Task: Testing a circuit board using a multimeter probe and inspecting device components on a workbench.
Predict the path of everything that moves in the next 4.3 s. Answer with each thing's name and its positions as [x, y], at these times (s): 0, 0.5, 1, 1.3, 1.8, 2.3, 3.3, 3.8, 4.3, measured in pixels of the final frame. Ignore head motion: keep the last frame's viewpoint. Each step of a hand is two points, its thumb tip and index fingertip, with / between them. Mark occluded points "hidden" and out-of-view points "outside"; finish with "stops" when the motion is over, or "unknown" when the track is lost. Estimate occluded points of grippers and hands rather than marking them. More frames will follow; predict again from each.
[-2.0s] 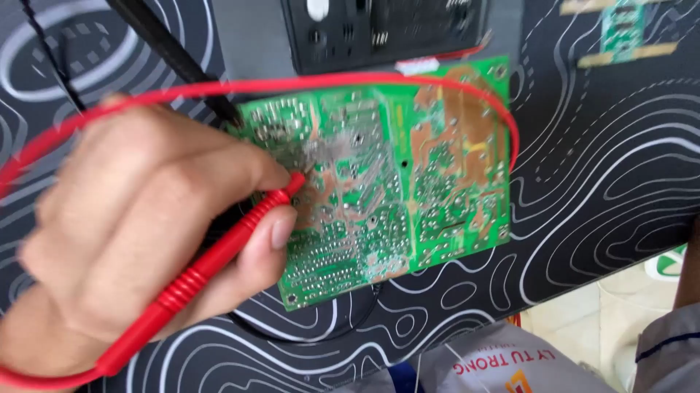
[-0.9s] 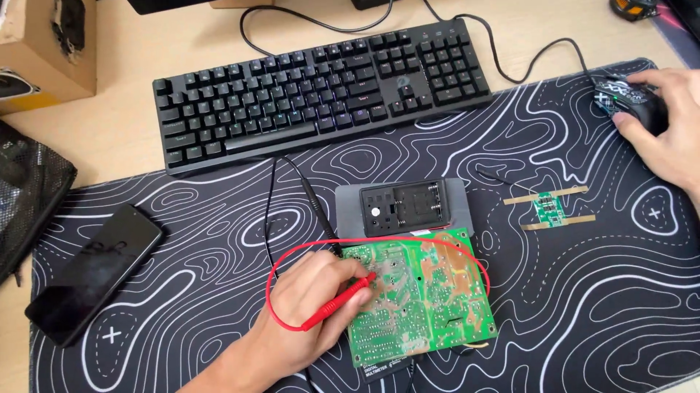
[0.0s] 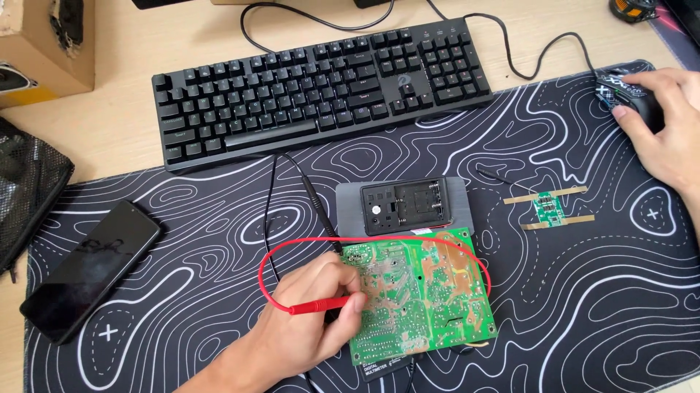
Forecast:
red multimeter probe: [326, 303] [338, 308] [338, 310] [335, 295] [338, 301] [339, 302] [332, 296] stops
black patterned computer mouse: [631, 100] [630, 101] [630, 107] [628, 108] [627, 107] [613, 95] [607, 98] stops
left hand: [361, 294]/[353, 296] [368, 296]/[362, 292] [368, 293]/[364, 287] [366, 285]/[363, 272] [368, 290]/[365, 277] [368, 289]/[365, 278] [362, 285]/[356, 273] [360, 287]/[353, 281] [361, 286]/[354, 282]
right hand: [620, 108]/[628, 79] [621, 119]/[629, 81] [625, 123]/[632, 85] [622, 122]/[630, 86] [619, 121]/[629, 85] [605, 107]/[614, 74] [602, 112]/[611, 73] stops

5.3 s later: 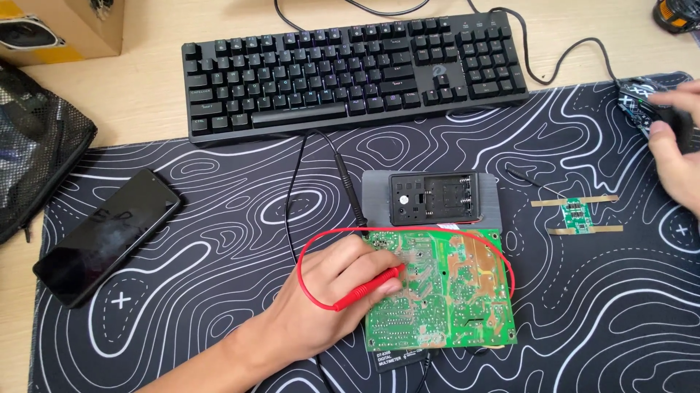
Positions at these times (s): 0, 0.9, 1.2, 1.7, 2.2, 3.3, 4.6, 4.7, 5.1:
red multimeter probe: [370, 287] [355, 282] [351, 282] [347, 280] [351, 280] [355, 277] [358, 287] [359, 287] [355, 298]
black battery compartment module: [434, 199] [434, 199] [434, 199] [434, 199] [442, 202] [435, 195] [451, 221] [460, 208] [462, 229]
left hand: [395, 281]/[400, 261] [386, 272]/[388, 270] [384, 270]/[381, 268] [382, 271]/[377, 271] [384, 272]/[381, 271] [385, 273]/[382, 271] [389, 278]/[386, 273] [391, 280]/[389, 271] [390, 288]/[393, 273]
right hand: [656, 123]/[652, 98] [488, 248]/[497, 244] [484, 242]/[493, 240] [494, 192]/[467, 159] [477, 194]/[470, 175] [486, 204]/[465, 163] [498, 235]/[493, 209] [506, 221]/[502, 195] [520, 216]/[511, 194]

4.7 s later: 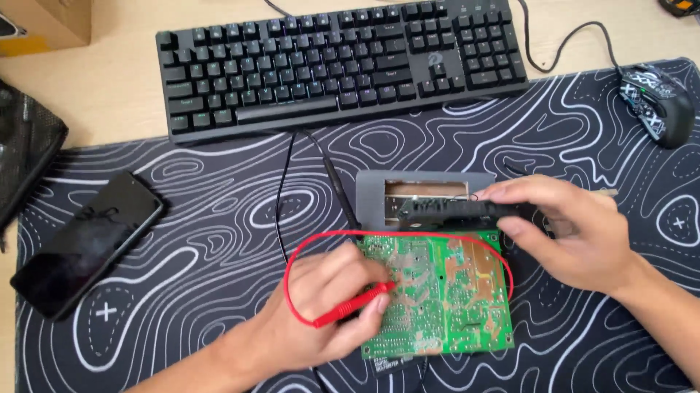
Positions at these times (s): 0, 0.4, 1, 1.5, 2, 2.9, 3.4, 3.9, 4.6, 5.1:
red multimeter probe: [354, 305] [351, 317] [342, 316] [331, 306] [336, 307] [346, 308] [346, 308] [306, 240] [530, 270] [550, 189]
black multimeter probe: [340, 191] [340, 191] [340, 191] [340, 191] [340, 191] [340, 191] [340, 191] [340, 191] [340, 191] [385, 198]
black battery compartment module: [457, 213] [459, 236] [445, 288] [448, 276] [450, 282] [446, 286] [443, 283] stops
left hand: [388, 297]/[386, 286] [387, 307]/[389, 288] [376, 305]/[381, 290] [367, 295]/[371, 276] [372, 299]/[375, 285] [383, 299]/[381, 293] [382, 299]/[383, 291] [347, 263]/[347, 272] [448, 338]/[393, 308] [418, 317]/[402, 237]
right hand: [505, 226]/[500, 200] [519, 222]/[510, 198] [488, 283]/[474, 254] [462, 315]/[447, 255] [463, 316]/[438, 270] [436, 341]/[420, 268] [444, 365]/[406, 276] [460, 352]/[414, 277] [530, 276]/[519, 263] [582, 184]/[554, 178]

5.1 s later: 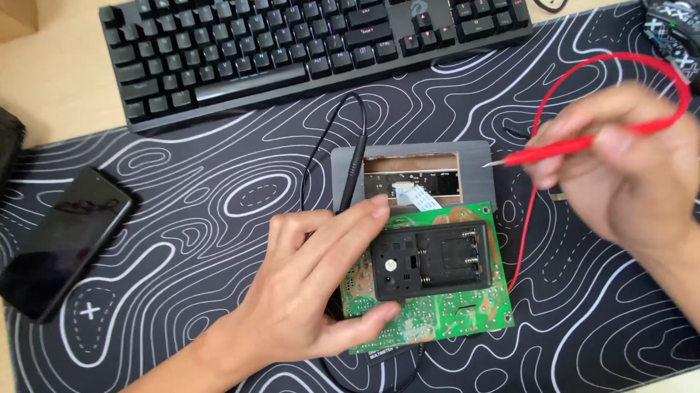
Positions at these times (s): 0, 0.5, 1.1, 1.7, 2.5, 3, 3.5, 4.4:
red multimeter probe: [552, 150] [507, 228] [522, 218] [509, 246] [510, 247] [495, 254] stops
left hand: [400, 301]/[378, 216] [400, 313]/[375, 239] [380, 307]/[365, 227] [310, 232]/[297, 176] [240, 144]/[208, 93] [413, 314]/[383, 226] [406, 307]/[385, 224] [403, 302]/[393, 226]
right hand: [590, 141]/[558, 136] [490, 240]/[471, 223] [492, 234]/[477, 214] [493, 257]/[469, 239] [493, 259]/[469, 241] [489, 266]/[469, 248] [484, 264]/[457, 245] [470, 263]/[441, 240]

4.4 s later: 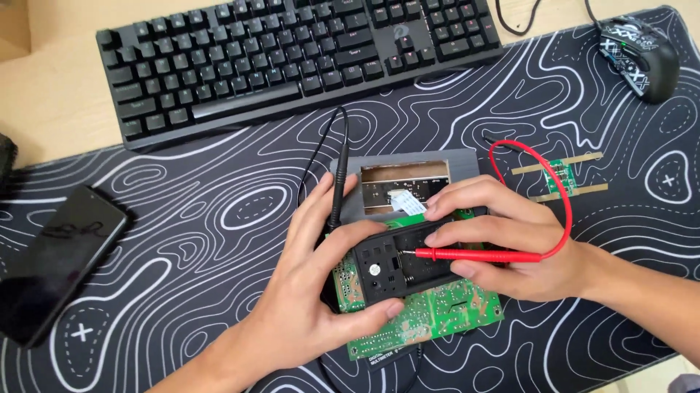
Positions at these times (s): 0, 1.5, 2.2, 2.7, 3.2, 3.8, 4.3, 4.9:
red multimeter probe: [477, 255] [476, 264] [482, 264] [516, 204] [492, 169] [476, 273] [467, 271] [468, 267]
black multimeter probe: [339, 186] [338, 187] [338, 187] [339, 180] [339, 181] [344, 185] [293, 186] [287, 205]
black battery compartment module: [413, 260] [410, 258] [411, 256] [437, 226] [415, 178] [417, 172] stops
left hand: [399, 305]/[386, 232] [398, 305]/[382, 232] [398, 303]/[384, 229] [394, 297]/[371, 209] [389, 286]/[375, 217] [384, 280]/[378, 227] [343, 248]/[340, 216] [334, 245]/[331, 230]
right hand: [459, 264]/[432, 244] [458, 270]/[430, 250] [460, 271]/[432, 255] [490, 213]/[464, 202] [470, 177]/[447, 164] [454, 277]/[423, 259] [442, 271]/[417, 254] [443, 267]/[418, 251]

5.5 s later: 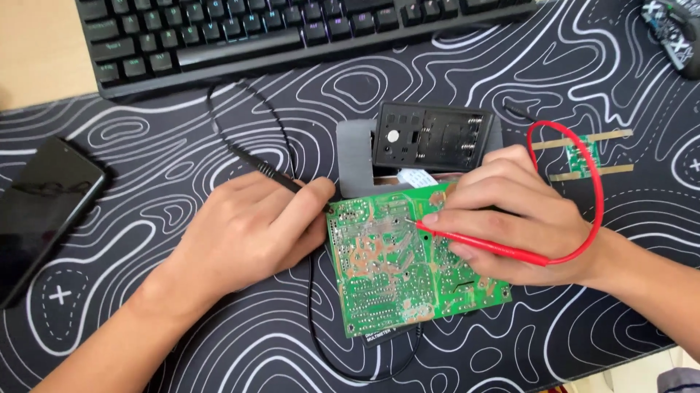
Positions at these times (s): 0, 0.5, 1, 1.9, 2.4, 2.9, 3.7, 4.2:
red multimeter probe: [481, 243] [478, 244] [473, 244] [474, 247] [476, 246] [478, 247] [503, 274] [523, 283]
left hand: [318, 196]/[323, 188] [313, 194]/[318, 192] [333, 208]/[318, 195] [345, 218]/[319, 196] stops
right hand: [453, 241]/[427, 225] [451, 242]/[424, 227] [444, 245]/[420, 228] [450, 246]/[422, 228] [452, 247]/[424, 228] [455, 246]/[427, 227] [477, 270]/[448, 253] [491, 273]/[470, 265]

